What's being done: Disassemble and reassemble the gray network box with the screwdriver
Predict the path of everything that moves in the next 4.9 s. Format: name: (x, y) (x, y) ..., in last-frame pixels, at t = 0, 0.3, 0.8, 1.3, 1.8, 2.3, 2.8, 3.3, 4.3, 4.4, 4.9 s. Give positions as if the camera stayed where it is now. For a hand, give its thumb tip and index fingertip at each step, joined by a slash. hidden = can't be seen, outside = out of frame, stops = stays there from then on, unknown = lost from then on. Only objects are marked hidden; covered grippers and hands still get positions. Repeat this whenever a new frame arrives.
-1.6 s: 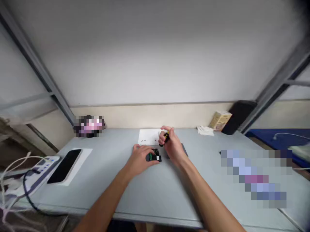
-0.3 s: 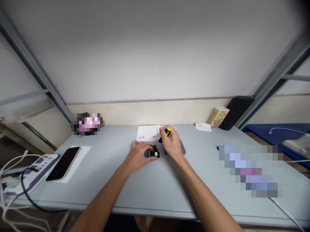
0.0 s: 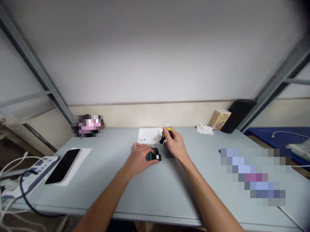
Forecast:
black and yellow screwdriver: (163, 139) (170, 133) (168, 132) (160, 136) (160, 137) (160, 138) (159, 139) (160, 138) (156, 142) (155, 142) (143, 138)
left hand: (159, 161)/(154, 156) (159, 160)/(156, 155) (145, 143)/(148, 146) (144, 145)/(145, 147) (144, 145)/(145, 148) (144, 145)/(143, 148) (144, 145)/(144, 148) (145, 145)/(146, 148) (141, 145)/(144, 150) stops
right hand: (164, 128)/(164, 137) (178, 125)/(174, 132) (175, 125)/(170, 131) (169, 126)/(164, 133) (168, 127)/(163, 134) (168, 129)/(164, 134) (166, 130)/(162, 135) (168, 129)/(163, 134) (161, 134)/(159, 139) (159, 135)/(156, 139) (139, 131)/(137, 133)

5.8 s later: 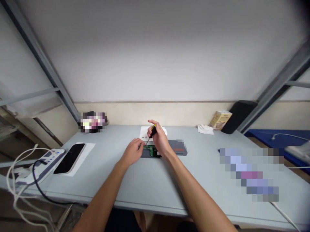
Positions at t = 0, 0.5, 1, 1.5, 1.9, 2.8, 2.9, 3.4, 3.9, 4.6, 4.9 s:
black and yellow screwdriver: (151, 135) (152, 135) (153, 136) (153, 136) (153, 136) (152, 135) (152, 136) (151, 136) (152, 136) (155, 136) (170, 131)
right hand: (157, 122)/(149, 124) (160, 122)/(151, 124) (157, 123)/(152, 128) (157, 124)/(156, 129) (156, 126)/(156, 129) (156, 125)/(151, 127) (151, 127)/(152, 130) (150, 128)/(150, 130) (151, 128)/(152, 128) (154, 129)/(155, 130) (167, 131)/(162, 130)

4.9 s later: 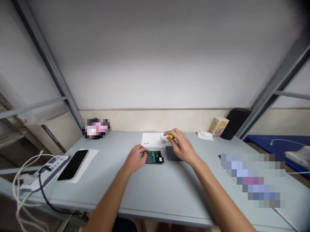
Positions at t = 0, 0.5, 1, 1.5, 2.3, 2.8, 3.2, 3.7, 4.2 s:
black and yellow screwdriver: (171, 137) (185, 150) (170, 156) (177, 134) (161, 141) (163, 140) (163, 142) (162, 143) (164, 139)
gray metal cover with red lettering: (175, 153) (170, 153) (157, 156) stops
left hand: (145, 153)/(150, 152) (148, 166)/(148, 143) (150, 168)/(148, 143) (151, 168)/(150, 151) (145, 145)/(147, 142) (146, 145)/(149, 144) (147, 147)/(148, 146) (147, 148)/(148, 148) (145, 145)/(146, 139)
right hand: (168, 138)/(163, 137) (177, 154)/(172, 150) (164, 165)/(159, 157) (171, 130)/(168, 131) (165, 135)/(163, 139) (169, 134)/(165, 139) (169, 134)/(164, 140) (168, 135)/(163, 141) (170, 133)/(167, 137)

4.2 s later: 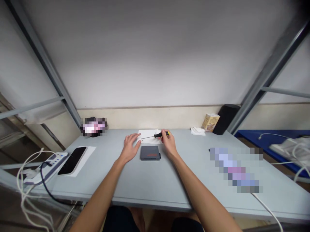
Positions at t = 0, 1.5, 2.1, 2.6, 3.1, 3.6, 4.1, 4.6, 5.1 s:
black and yellow screwdriver: (157, 135) (176, 135) (171, 136) (167, 133) (166, 130) (154, 138) (156, 136) (156, 136) (159, 134)
gray network box body with circuit board: (150, 154) (153, 147) (153, 149) (153, 149) (154, 148) (151, 148) stops
gray metal cover with red lettering: (150, 152) (154, 144) (155, 144) (155, 144) (155, 143) (150, 144) stops
left hand: (140, 141)/(141, 135) (156, 146)/(158, 143) (154, 146)/(159, 144) (155, 146)/(159, 145) (151, 148)/(159, 146) (138, 138)/(142, 139) (142, 141)/(144, 141) (141, 140)/(143, 140) (139, 136)/(142, 134)
right hand: (162, 129)/(161, 133) (185, 123)/(182, 131) (176, 124)/(177, 133) (169, 124)/(169, 126) (172, 125)/(170, 129) (156, 134)/(156, 136) (161, 131)/(159, 134) (160, 131)/(159, 133) (164, 129)/(162, 131)

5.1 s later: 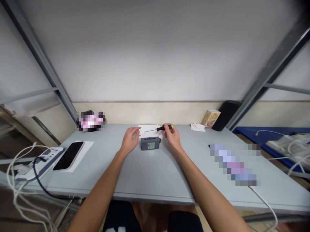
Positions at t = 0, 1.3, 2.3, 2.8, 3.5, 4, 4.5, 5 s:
black and yellow screwdriver: (159, 129) (166, 128) (160, 131) (161, 130) (157, 132) (152, 134) (153, 133) (154, 132)
left hand: (138, 131)/(142, 130) (144, 140)/(146, 137) (145, 139)/(144, 139) (147, 147)/(147, 140) (144, 135)/(145, 143) (132, 131)/(136, 134) (138, 136)/(140, 136) (139, 136)/(139, 137)
right hand: (165, 124)/(163, 126) (173, 120)/(170, 126) (166, 124)/(163, 129) (167, 124)/(165, 128) (162, 126)/(160, 129) (156, 130)/(154, 132) (161, 126)/(157, 131) (162, 126)/(157, 131)

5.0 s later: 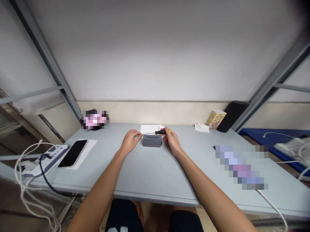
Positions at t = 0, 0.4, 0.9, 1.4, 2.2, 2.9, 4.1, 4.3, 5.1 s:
black and yellow screwdriver: (158, 132) (158, 133) (158, 132) (179, 128) (173, 127) (177, 125) (156, 132) stops
left hand: (142, 135)/(142, 137) (142, 136)/(143, 137) (143, 134)/(143, 135) (156, 139)/(159, 136) (155, 140)/(159, 137) (156, 142)/(160, 139) (142, 139)/(143, 137) (142, 138)/(143, 139) (142, 136)/(144, 138)
right hand: (166, 126)/(161, 131) (166, 126)/(161, 131) (166, 126)/(161, 129) (191, 117)/(184, 124) (180, 119)/(180, 119) (186, 117)/(184, 122) (163, 128)/(162, 128) stops

